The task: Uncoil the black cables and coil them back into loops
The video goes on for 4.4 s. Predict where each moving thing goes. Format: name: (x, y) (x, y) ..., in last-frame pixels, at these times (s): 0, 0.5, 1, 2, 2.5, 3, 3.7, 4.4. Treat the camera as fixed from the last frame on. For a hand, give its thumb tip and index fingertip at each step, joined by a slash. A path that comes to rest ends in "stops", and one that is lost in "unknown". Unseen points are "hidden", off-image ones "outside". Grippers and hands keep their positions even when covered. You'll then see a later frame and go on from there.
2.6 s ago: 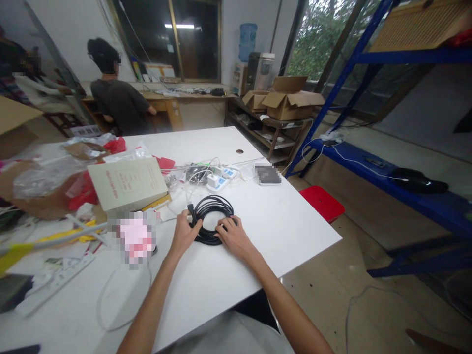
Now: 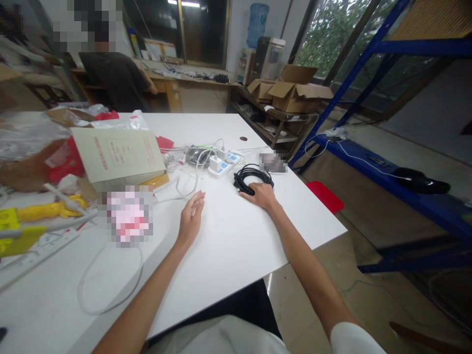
black cable: (253, 179) (250, 180) (252, 181) (252, 181) (253, 179) (254, 178) (254, 176) (271, 158)
left hand: (203, 200)/(203, 193) (204, 199)/(210, 203) (206, 201)/(211, 209) stops
right hand: (240, 193)/(251, 193) (251, 184)/(257, 186) (273, 176)/(271, 184) (271, 176)/(271, 186) (245, 194)/(252, 188) (245, 190)/(250, 189) (249, 178)/(252, 184) (277, 140)/(271, 151)

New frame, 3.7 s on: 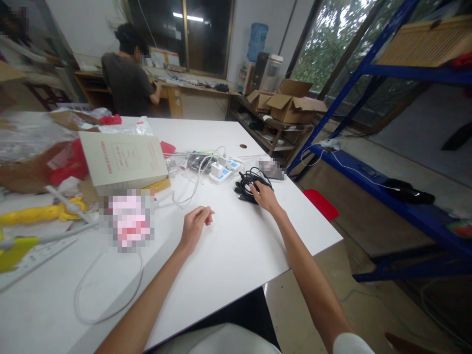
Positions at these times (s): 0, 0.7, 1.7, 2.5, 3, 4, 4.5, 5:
black cable: (254, 183) (271, 167) (246, 191) (281, 214) (269, 208) (235, 212) (229, 222) (221, 222)
left hand: (211, 207)/(214, 215) (211, 208)/(214, 216) (221, 216)/(227, 217) (208, 203)/(213, 209) (210, 208)/(216, 209) (209, 204)/(223, 209) (219, 212)/(218, 206) (210, 215)/(213, 208)
right hand: (249, 185)/(253, 191) (278, 150)/(272, 160) (297, 168)/(277, 175) (403, 249)/(380, 252) (351, 228)/(333, 230) (221, 237)/(229, 238) (215, 250)/(226, 243) (225, 232)/(230, 224)

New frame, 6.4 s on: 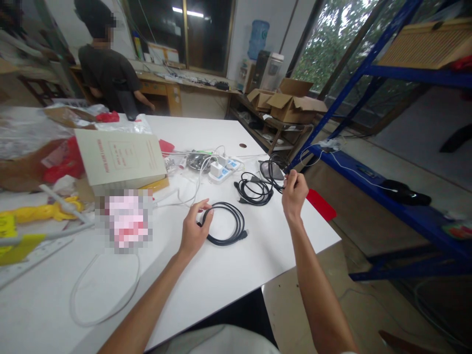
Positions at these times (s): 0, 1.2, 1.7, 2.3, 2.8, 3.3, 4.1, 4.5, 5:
black cable: (274, 174) (307, 156) (327, 168) (343, 178) (355, 164) (374, 192) (303, 212) (258, 222) (283, 223)
left hand: (212, 212)/(210, 201) (228, 215)/(231, 207) (313, 139)/(321, 135) (345, 141)/(344, 145) (299, 107)/(298, 113) (261, 141)/(261, 143) (270, 208)/(272, 201) (233, 219)/(235, 211) (158, 242)/(163, 229)
right hand: (292, 172)/(284, 180) (321, 141)/(317, 152) (329, 173)/(331, 171) (378, 181)/(362, 191) (431, 196)/(400, 202) outside/(448, 225) (328, 215)/(310, 221) (296, 231)/(279, 230) (458, 245)/(431, 248)

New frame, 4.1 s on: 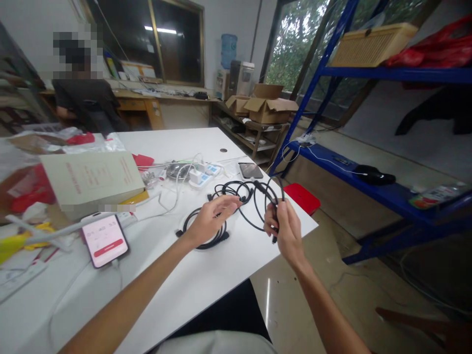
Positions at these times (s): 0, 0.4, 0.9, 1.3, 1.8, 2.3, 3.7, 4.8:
black cable: (262, 205) (226, 219) (246, 217) (249, 228) (189, 270) (192, 264) (204, 237) (207, 237)
left hand: (234, 205)/(239, 200) (198, 220)/(205, 213) (128, 253)/(137, 240) (131, 261)/(139, 252) (160, 262)/(177, 257) (169, 251)/(179, 252) (190, 229)/(187, 217) (188, 229)/(192, 219)
right hand: (278, 204)/(268, 212) (256, 222)/(245, 224) (380, 213)/(366, 219) (398, 221)/(379, 228) (214, 288)/(205, 291) (201, 301)/(191, 300) (197, 270)/(208, 254) (225, 210)/(231, 212)

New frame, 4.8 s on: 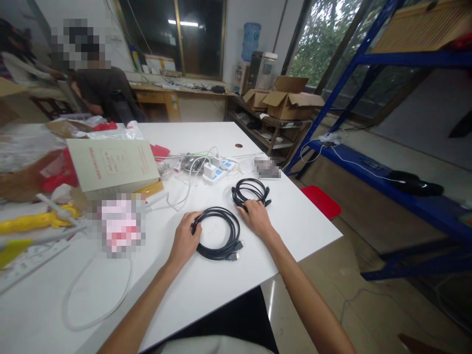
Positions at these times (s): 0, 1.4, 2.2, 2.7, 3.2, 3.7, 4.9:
black cable: (218, 234) (217, 214) (217, 214) (217, 214) (217, 214) hidden hidden
black cable: (249, 193) (232, 214) (300, 215) (293, 213) (247, 225) (229, 223) (215, 214)
left hand: (199, 223)/(204, 213) (211, 210)/(216, 217) (208, 209)/(211, 217) (210, 211)/(215, 212) (221, 211)/(230, 209) (214, 211)/(225, 207) (204, 212)/(199, 198)
right hand: (238, 207)/(244, 210) (241, 225)/(236, 228) outside outside (284, 243)/(278, 243) (228, 249)/(230, 246) (217, 232)/(223, 222)

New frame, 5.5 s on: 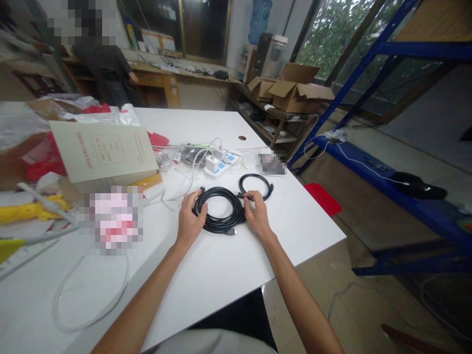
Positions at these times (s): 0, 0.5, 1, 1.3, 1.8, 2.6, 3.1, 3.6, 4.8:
black cable: (221, 209) (218, 210) (220, 211) (221, 211) (222, 211) (219, 208) (219, 203) (231, 192) (229, 195)
black cable: (255, 186) (257, 192) (260, 192) (262, 193) (259, 192) (244, 199) (239, 201) (254, 196) (243, 226)
left hand: (206, 204)/(203, 191) (206, 204)/(206, 194) (201, 206)/(209, 202) (202, 206)/(210, 205) (209, 205)/(213, 204) (219, 229)/(222, 221) (223, 221)/(223, 215) (206, 211)/(220, 209) (228, 219)/(234, 227)
right hand: (247, 200)/(243, 197) (248, 201)/(250, 201) (250, 199)/(253, 201) (251, 198)/(254, 199) (248, 200)/(251, 200) (225, 225)/(237, 211) (223, 223)/(230, 210) (238, 208)/(246, 198) (272, 226)/(259, 220)

